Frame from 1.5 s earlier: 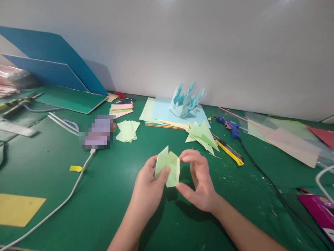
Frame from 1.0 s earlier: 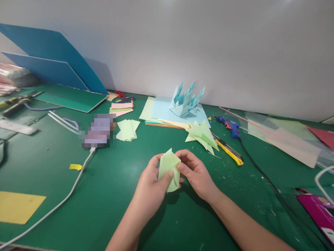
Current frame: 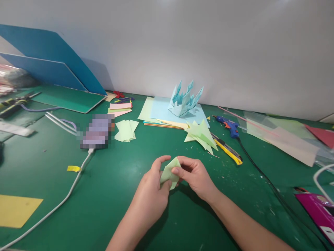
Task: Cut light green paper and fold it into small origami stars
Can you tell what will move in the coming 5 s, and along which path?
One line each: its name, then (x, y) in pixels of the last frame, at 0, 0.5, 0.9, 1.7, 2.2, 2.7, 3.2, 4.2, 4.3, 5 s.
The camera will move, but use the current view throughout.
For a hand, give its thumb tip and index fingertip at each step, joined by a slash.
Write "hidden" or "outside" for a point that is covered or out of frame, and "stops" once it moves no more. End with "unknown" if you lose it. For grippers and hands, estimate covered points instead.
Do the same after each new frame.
folded light green paper: (171, 173) (171, 180) (171, 179) (169, 167) (167, 171) (166, 172) (161, 167) (161, 173) (161, 173) (157, 179)
left hand: (169, 180)/(170, 159) (173, 186)/(177, 166) (169, 184)/(169, 163) (167, 165)/(158, 155) (165, 170)/(155, 175) (160, 169)/(153, 160) (155, 172)/(152, 162) (147, 178)/(154, 176) (145, 180)/(154, 177) (142, 185)/(155, 193)
right hand: (170, 170)/(172, 174) (175, 164)/(178, 182) (170, 168)/(173, 177) (169, 168)/(174, 171) (167, 170)/(172, 173) (165, 172)/(171, 173) (164, 179)/(162, 156) (167, 172)/(165, 169) (167, 171)/(166, 170) (161, 183)/(161, 189)

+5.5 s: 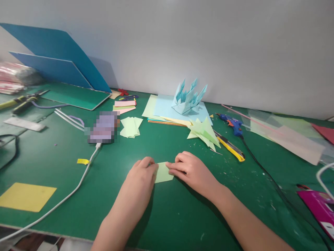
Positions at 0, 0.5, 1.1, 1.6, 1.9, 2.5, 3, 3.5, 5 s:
left hand: (151, 172)/(160, 177) (147, 173)/(159, 179) (157, 179)/(158, 188) (155, 172)/(158, 182) (153, 172)/(156, 181) (156, 172)/(159, 180) (156, 171)/(160, 179) (155, 173)/(162, 173) (156, 175)/(158, 182)
right hand: (168, 169)/(165, 169) (175, 167)/(173, 170) (168, 178)/(166, 182) (167, 169)/(172, 177) (168, 171)/(176, 178) (171, 175)/(179, 180) (170, 172)/(177, 179) stops

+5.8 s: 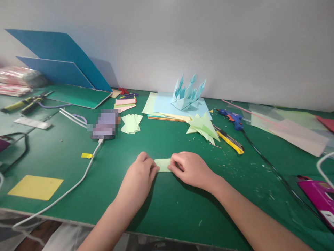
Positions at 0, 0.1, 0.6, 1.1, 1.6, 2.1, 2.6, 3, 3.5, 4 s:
left hand: (155, 165)/(155, 172) (154, 165)/(155, 172) (155, 166)/(155, 172) (154, 165)/(155, 172) (156, 168)/(154, 175) (155, 165)/(153, 172) (154, 164)/(159, 174) (150, 183)/(160, 178) (155, 180)/(168, 169) (157, 167)/(161, 168)
right hand: (170, 165)/(175, 170) (170, 166)/(175, 170) (169, 166)/(176, 170) (169, 166)/(176, 170) (168, 167)/(175, 170) (167, 166)/(176, 170) (173, 166)/(181, 168) (175, 166)/(178, 165) (167, 163)/(166, 161) (168, 162)/(167, 164)

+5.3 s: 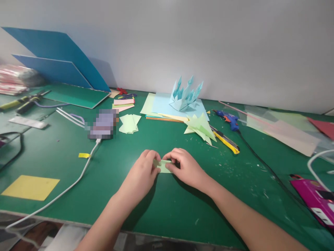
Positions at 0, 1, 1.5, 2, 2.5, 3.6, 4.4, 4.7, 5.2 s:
folded light green paper: (163, 166) (162, 168) (161, 167) (161, 168) (161, 167) (164, 166) (171, 162) stops
left hand: (153, 168)/(159, 164) (155, 165)/(158, 170) (154, 168)/(156, 177) (151, 169)/(156, 178) (156, 177)/(164, 168) (161, 170)/(163, 171) (171, 154)/(172, 167) (170, 155)/(169, 171) (169, 160)/(167, 171)
right hand: (167, 164)/(163, 163) (166, 165)/(164, 170) (167, 165)/(168, 170) (165, 167)/(169, 172) (166, 167)/(168, 172) (167, 163)/(165, 168) (173, 159)/(171, 152) (174, 161)/(170, 150) (171, 163)/(170, 155)

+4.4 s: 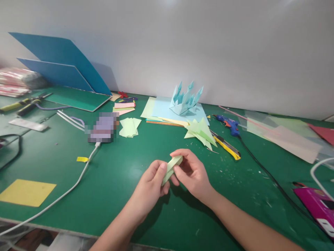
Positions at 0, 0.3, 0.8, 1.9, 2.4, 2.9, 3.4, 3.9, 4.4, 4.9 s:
folded light green paper: (171, 168) (172, 168) (170, 169) (171, 169) (165, 166) (164, 166) (164, 166) (164, 166) (159, 164) (160, 165)
left hand: (171, 160)/(172, 173) (170, 161)/(169, 177) (169, 166)/(167, 178) (178, 168)/(172, 175) (170, 162)/(166, 169) (168, 163)/(166, 165) (166, 165)/(168, 165) (167, 164)/(167, 163) (161, 162)/(162, 157) (162, 163)/(164, 156)
right hand: (174, 165)/(171, 157) (174, 167)/(170, 156) (171, 169)/(170, 161) (172, 167)/(172, 165) (171, 169)/(173, 171) (171, 170)/(169, 175) (170, 172)/(167, 177) (166, 175)/(168, 165) (167, 175)/(162, 166) (166, 171)/(166, 166)

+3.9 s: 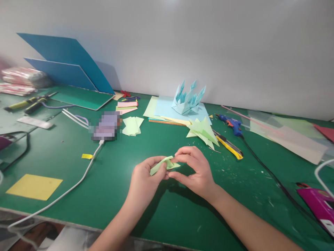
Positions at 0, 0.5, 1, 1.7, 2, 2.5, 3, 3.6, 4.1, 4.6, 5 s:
left hand: (169, 162)/(169, 161) (163, 160)/(165, 155) (165, 161)/(166, 154) (168, 161)/(167, 158) (169, 159)/(166, 157) (168, 163)/(164, 163) (169, 164)/(165, 160) (174, 164)/(168, 161) (176, 166)/(170, 163) (173, 168)/(171, 164) (171, 171)/(171, 165)
right hand: (168, 172)/(171, 163) (169, 172)/(164, 164) (168, 168)/(168, 163) (169, 168)/(165, 167) (170, 170)/(172, 157) (168, 169)/(166, 166) (170, 167)/(166, 163) (171, 165)/(174, 171) (172, 167)/(180, 172) (172, 165)/(174, 167) (173, 165)/(178, 169)

